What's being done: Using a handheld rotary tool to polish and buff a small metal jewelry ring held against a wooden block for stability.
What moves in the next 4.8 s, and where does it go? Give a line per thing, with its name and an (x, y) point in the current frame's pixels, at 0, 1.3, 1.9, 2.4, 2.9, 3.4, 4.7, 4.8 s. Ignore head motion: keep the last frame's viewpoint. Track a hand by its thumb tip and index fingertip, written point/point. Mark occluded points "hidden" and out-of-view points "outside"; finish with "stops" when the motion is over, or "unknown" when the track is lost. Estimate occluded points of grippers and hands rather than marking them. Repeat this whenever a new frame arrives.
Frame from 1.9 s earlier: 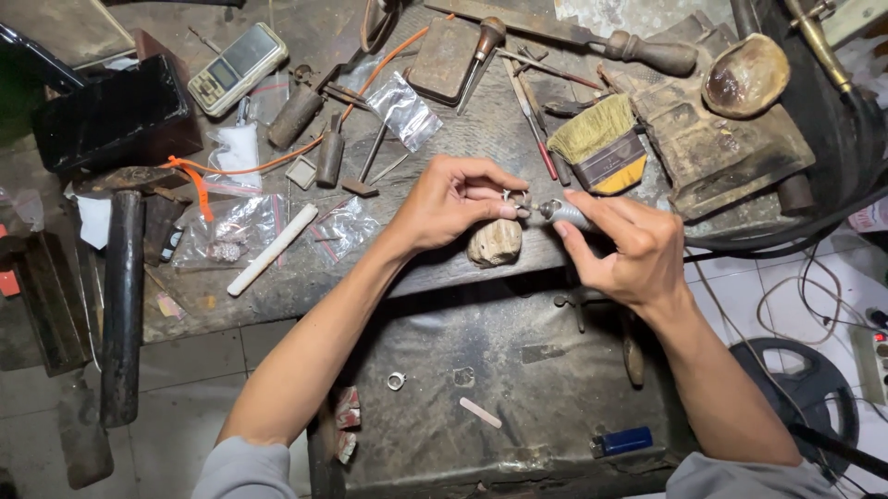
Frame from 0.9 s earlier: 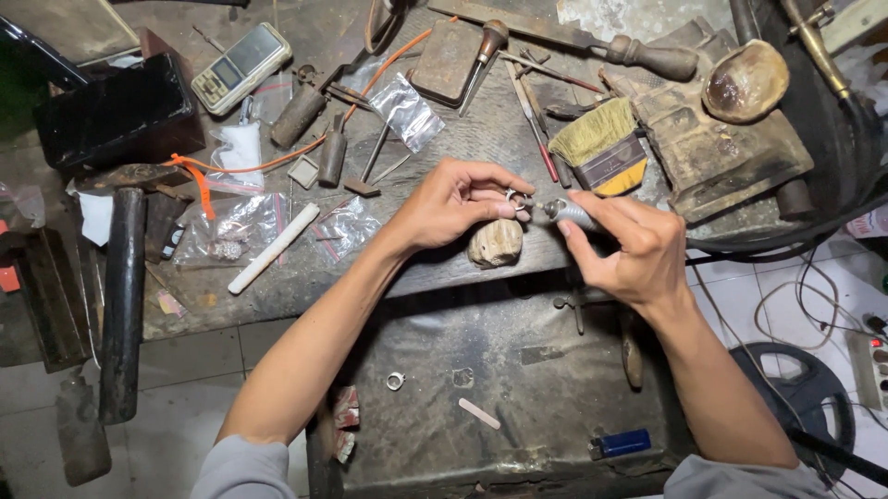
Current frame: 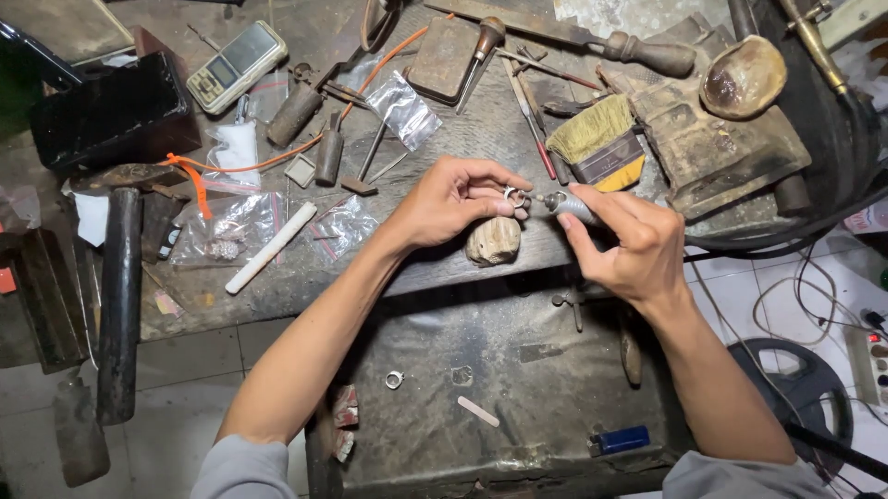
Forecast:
left hand: (510, 212)/(527, 180) (511, 213)/(518, 181) (505, 213)/(501, 186) (507, 215)/(501, 187) (507, 214)/(498, 186) (506, 215)/(498, 189) (511, 214)/(519, 184) (512, 214)/(520, 183)

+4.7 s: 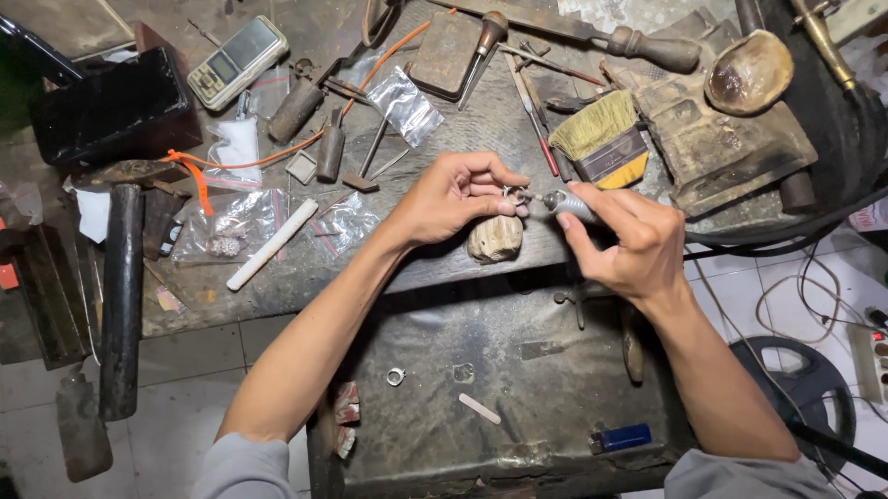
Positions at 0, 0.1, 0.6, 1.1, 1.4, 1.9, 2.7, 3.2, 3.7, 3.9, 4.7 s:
left hand: (514, 211)/(522, 180) (514, 210)/(523, 180) (517, 213)/(530, 179) (512, 212)/(516, 184) (508, 210)/(507, 183) (508, 210)/(500, 187) (510, 211)/(501, 187) (512, 201)/(514, 166) (504, 191)/(513, 165) (505, 200)/(519, 171) (503, 208)/(509, 190)

